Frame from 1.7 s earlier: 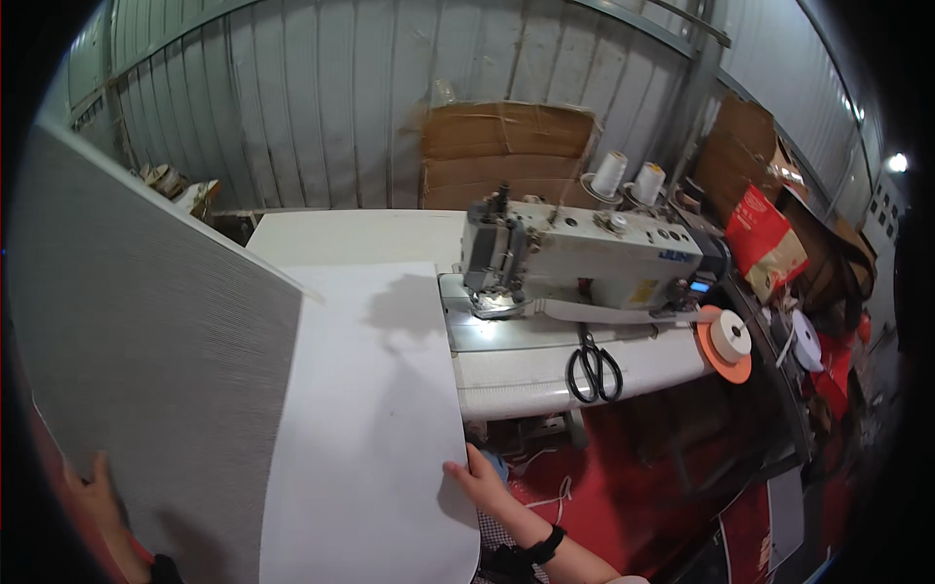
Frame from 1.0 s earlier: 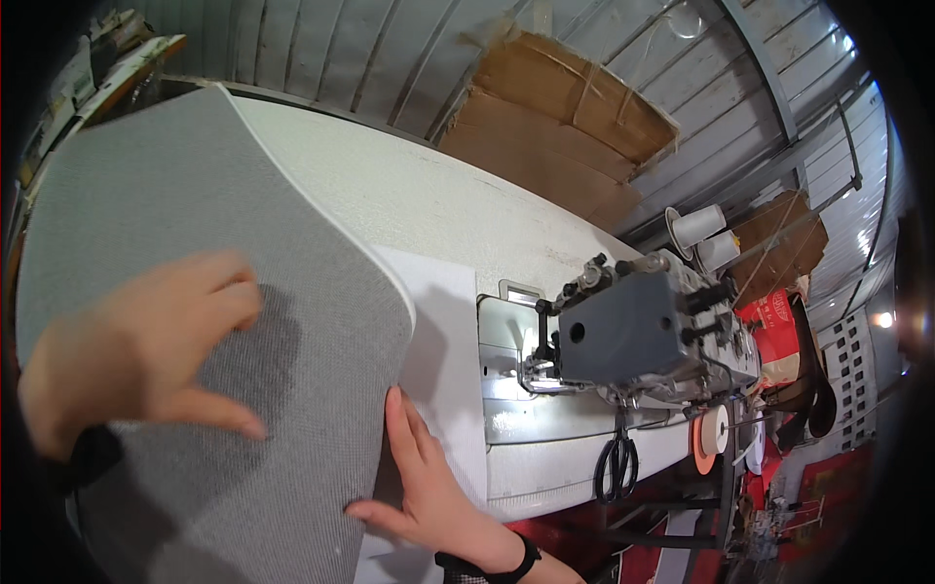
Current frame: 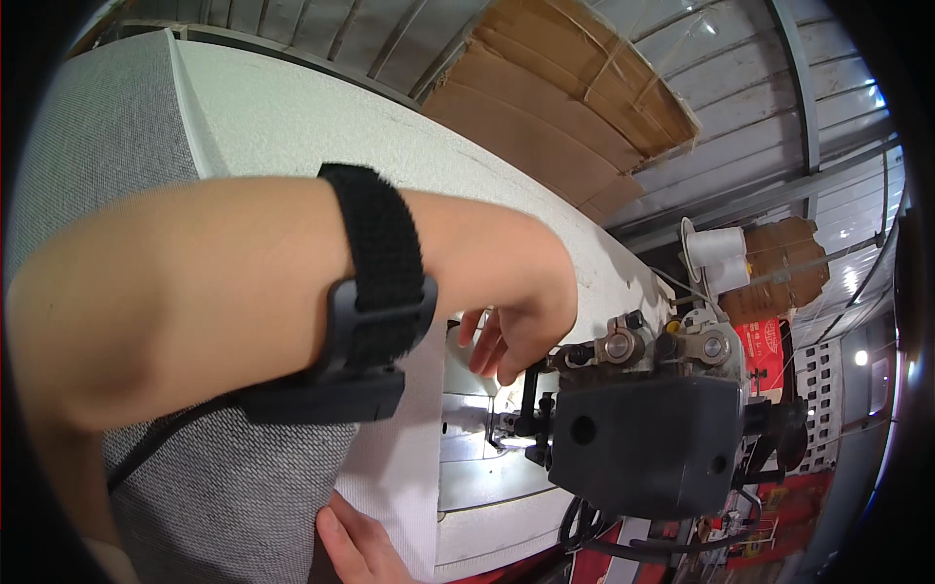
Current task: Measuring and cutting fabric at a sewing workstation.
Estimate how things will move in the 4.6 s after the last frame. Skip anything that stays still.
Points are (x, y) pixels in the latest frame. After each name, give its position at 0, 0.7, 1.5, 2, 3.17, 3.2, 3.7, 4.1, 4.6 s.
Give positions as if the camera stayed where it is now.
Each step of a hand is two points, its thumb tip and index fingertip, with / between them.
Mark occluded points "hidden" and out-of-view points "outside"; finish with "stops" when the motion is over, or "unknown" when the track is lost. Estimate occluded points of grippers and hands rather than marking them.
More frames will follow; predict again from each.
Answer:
grey fabric mat with white backing: (248, 445) (250, 441) (269, 445) (283, 456) (122, 413) (115, 411) (139, 523) (178, 583) (181, 562)
white binding tape strip: hidden (499, 398) (514, 403) (525, 397) (606, 439) stops
right hand: outside/(322, 510) outside/(317, 507) outside/(321, 513) outside/(309, 515) (325, 535)/(386, 483) (338, 524)/(400, 477) (396, 418)/(435, 360) (424, 516)/(440, 475) (436, 483)/(444, 446)

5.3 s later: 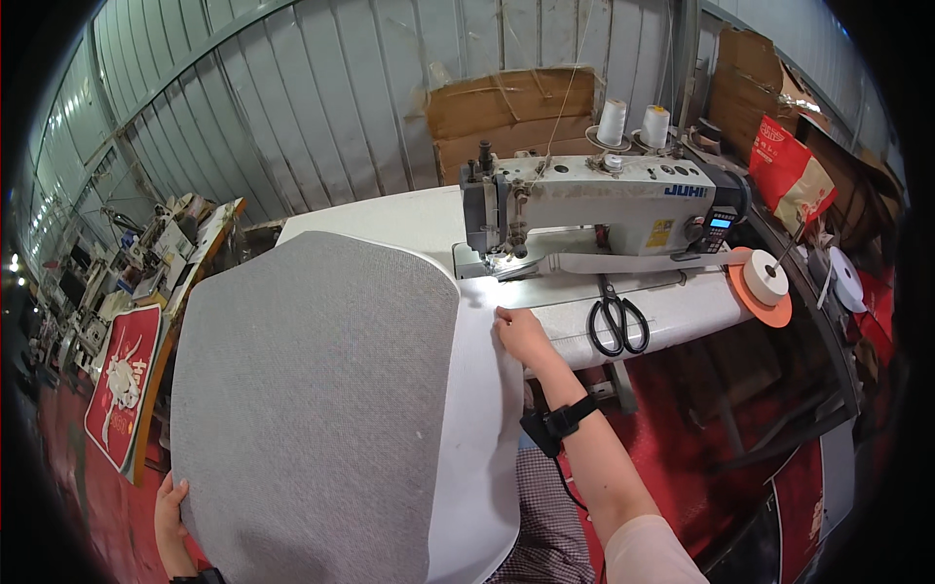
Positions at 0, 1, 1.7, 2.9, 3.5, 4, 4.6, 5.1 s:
grey fabric mat with white backing: (339, 409) (345, 413) (344, 405) (351, 407) (352, 404) (360, 385) (364, 371) (367, 381)
right hand: (497, 320)/(498, 312) (500, 317)/(500, 312) (497, 316)/(497, 310) (511, 481)/(507, 486) (523, 461)/(518, 477) (520, 422)/(521, 442) (513, 378)/(514, 395) (524, 452)/(534, 413)

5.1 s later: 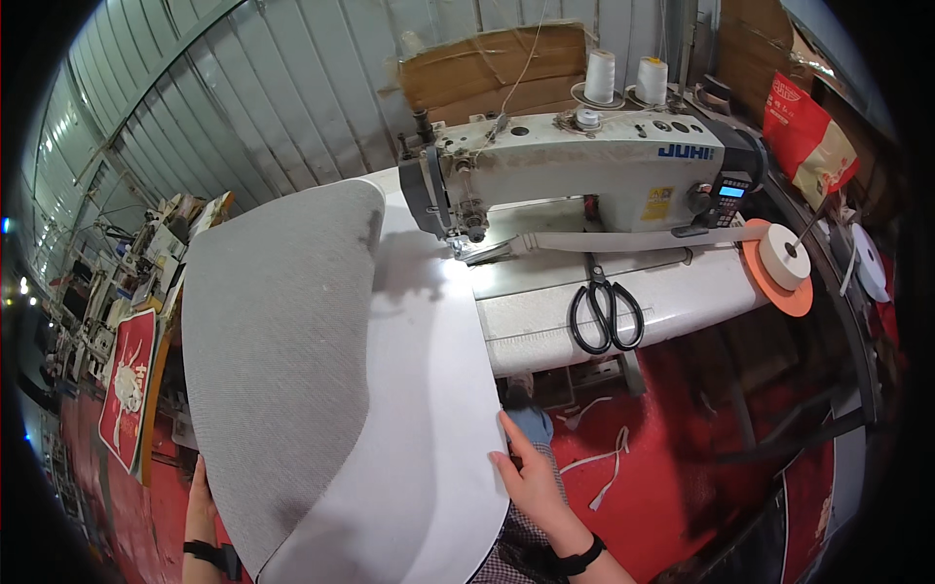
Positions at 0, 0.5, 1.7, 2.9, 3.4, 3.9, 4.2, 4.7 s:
grey fabric mat with white backing: (333, 380) (338, 382) (331, 368) (331, 367) (338, 360) (339, 352) (330, 348) (333, 344)
left hand: (199, 459)/(216, 448) (197, 450)/(213, 439) (208, 455)/(214, 435) (189, 422)/(198, 407) (182, 410)/(203, 402) unknown
right hand: (493, 460)/(505, 418) (493, 455)/(505, 416) (505, 459)/(515, 425) (506, 411)/(511, 382) (506, 419)/(512, 386) (498, 453)/(507, 417) (497, 454)/(508, 418) (504, 431)/(512, 396)

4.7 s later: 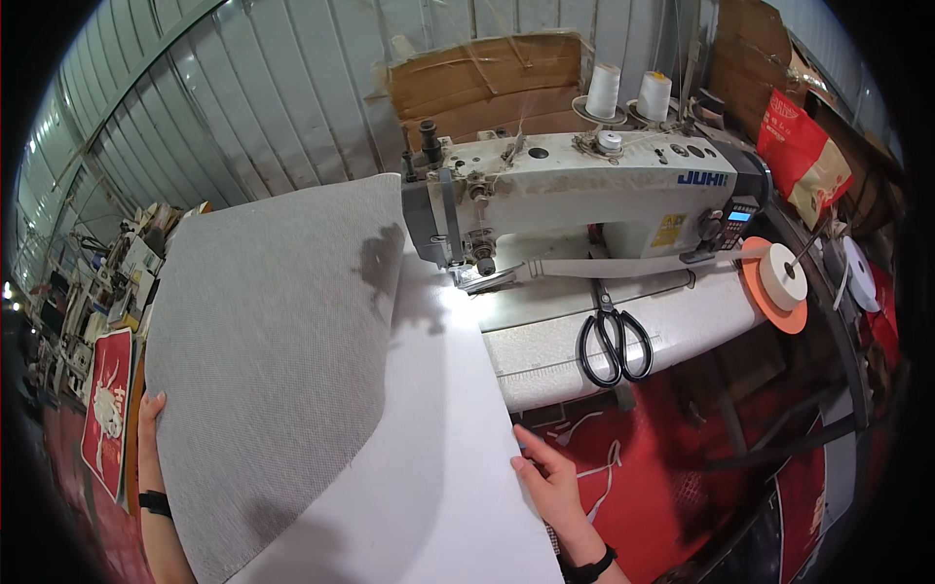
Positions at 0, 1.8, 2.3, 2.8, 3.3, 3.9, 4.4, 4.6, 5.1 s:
grey fabric mat with white backing: (324, 380) (332, 352) (320, 329) (322, 337) (314, 327) (310, 350) (302, 353) (298, 357) (290, 380)
left hand: (115, 404)/(121, 388) (172, 342)/(173, 324) (175, 298)/(178, 274) (179, 302)/(182, 283) (174, 282)/(178, 262) (155, 342)/(153, 324) (151, 383)/(148, 367) (149, 397)/(144, 381) (141, 440)/(134, 426)
right hand: (511, 464)/(518, 428) (448, 393)/(456, 356) (433, 375)/(443, 338) (433, 361)/(442, 327) (426, 344)/(433, 314) (432, 343)/(436, 315) (431, 355)/(429, 323) (432, 356)/(428, 324) (421, 371)/(412, 341)

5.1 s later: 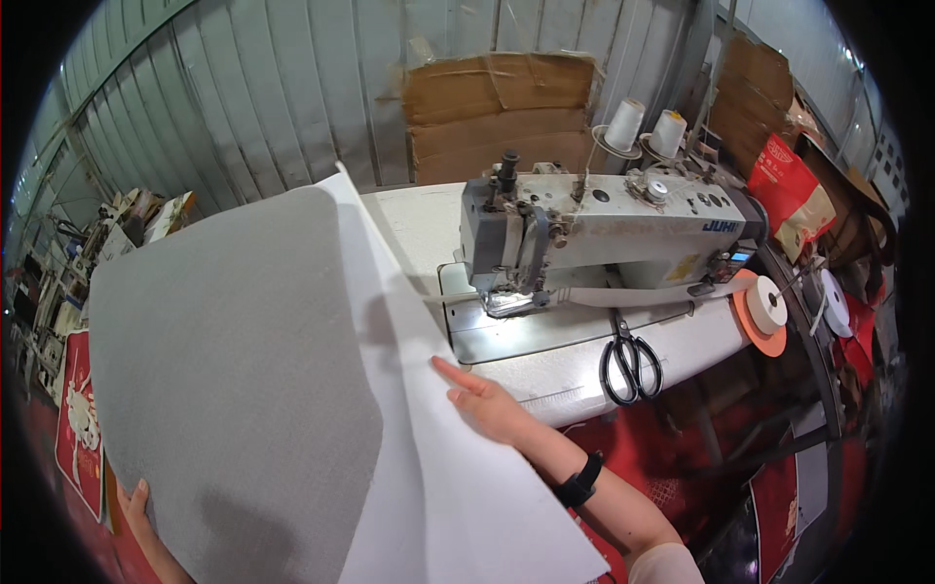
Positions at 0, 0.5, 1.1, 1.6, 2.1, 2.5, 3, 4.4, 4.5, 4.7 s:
grey fabric mat with white backing: (299, 401) (278, 420) (326, 421) (318, 380) stops
black scissors: (628, 361) (628, 361) (628, 361) (628, 361) (623, 356) (613, 387) (559, 444) (527, 433) stops
white binding tape strip: (584, 296) (584, 296) (584, 296) (579, 294) (581, 295) (580, 297) (577, 296) (467, 295) stops
left hand: (132, 471)/(120, 450) (139, 527)/(118, 499) (198, 499)/(158, 437) (474, 345)/(454, 335) (467, 326)/(458, 330) (455, 313)/(448, 314) (451, 287)/(448, 289) (449, 273)/(445, 278) (448, 273)/(444, 279) (449, 280)/(446, 286)
right hand: (451, 395)/(437, 363) (464, 449)/(448, 415) (496, 462)/(478, 433) (549, 450)/(543, 423) (621, 382)/(640, 357) (616, 417)/(633, 385) (556, 475)/(574, 445) (536, 454)/(522, 452) (535, 454)/(521, 451) (528, 453)/(515, 451)

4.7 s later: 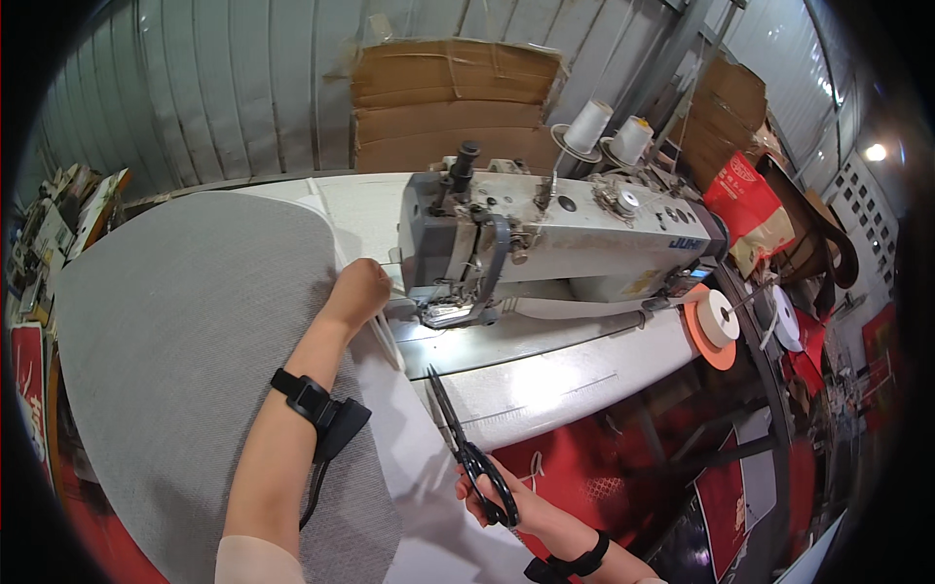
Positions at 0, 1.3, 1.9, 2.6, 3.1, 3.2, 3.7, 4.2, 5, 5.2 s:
white binding tape strip: (402, 299) (406, 294) (398, 289) (389, 266) (389, 274) (387, 275) (392, 292) (385, 281) (381, 266) (380, 258)
left hand: (387, 281)/(382, 287) (385, 271)/(383, 273) (384, 264)/(381, 270) (372, 249)/(373, 257) (377, 252)/(377, 259) (377, 257)/(375, 263) (379, 287)/(394, 277) (375, 273)/(368, 266) (374, 256)/(370, 271) (366, 241)/(373, 265)

